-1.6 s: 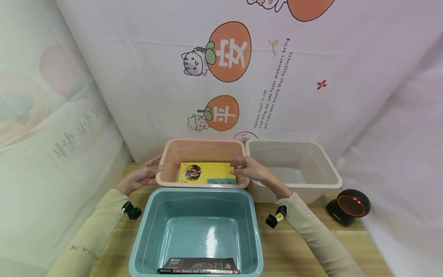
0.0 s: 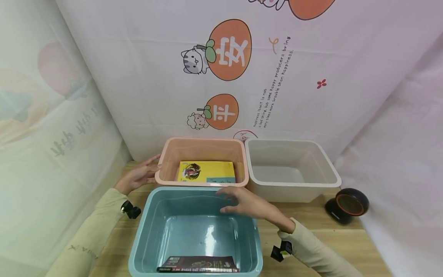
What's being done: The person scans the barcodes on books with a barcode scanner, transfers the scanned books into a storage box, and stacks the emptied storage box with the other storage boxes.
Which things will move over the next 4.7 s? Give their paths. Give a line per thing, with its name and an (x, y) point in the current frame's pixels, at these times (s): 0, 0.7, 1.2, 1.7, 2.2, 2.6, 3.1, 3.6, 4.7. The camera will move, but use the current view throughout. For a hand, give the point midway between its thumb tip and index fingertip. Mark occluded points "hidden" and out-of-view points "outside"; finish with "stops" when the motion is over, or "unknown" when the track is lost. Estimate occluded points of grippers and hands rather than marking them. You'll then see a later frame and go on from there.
dark cartoon-cover book: (198, 265) (198, 265) (198, 265) (197, 267) (197, 264) (195, 261) (198, 258) (192, 249) (204, 227)
right hand: (223, 203) (221, 257) (222, 262) (218, 266) (213, 265) (221, 259) (230, 253) (214, 238) (226, 208)

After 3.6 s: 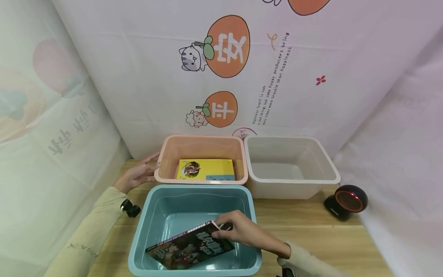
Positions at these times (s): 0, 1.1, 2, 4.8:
dark cartoon-cover book: (192, 246) (203, 225) (263, 183) hidden
right hand: (214, 235) (225, 205) (290, 166) unknown

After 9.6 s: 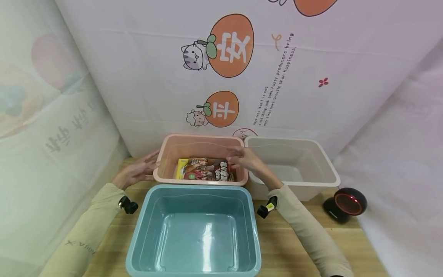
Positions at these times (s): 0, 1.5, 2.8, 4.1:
blue plastic storage box: (195, 229) (195, 229) (197, 233) (228, 196)
right hand: (231, 153) (257, 193) (252, 212) (289, 162)

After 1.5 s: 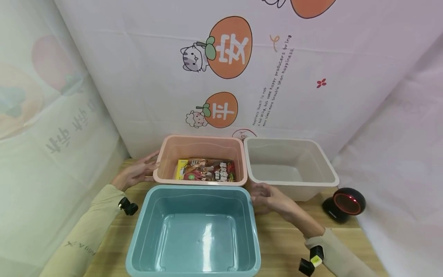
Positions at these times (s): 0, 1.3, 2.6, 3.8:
blue plastic storage box: (195, 230) (197, 233) (228, 196) (292, 139)
right hand: (256, 193) (251, 212) (287, 162) (348, 125)

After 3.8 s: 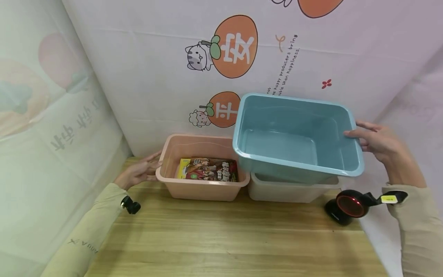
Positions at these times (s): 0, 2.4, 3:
blue plastic storage box: (296, 140) (295, 159) (295, 160)
right hand: (353, 127) (334, 146) (331, 148)

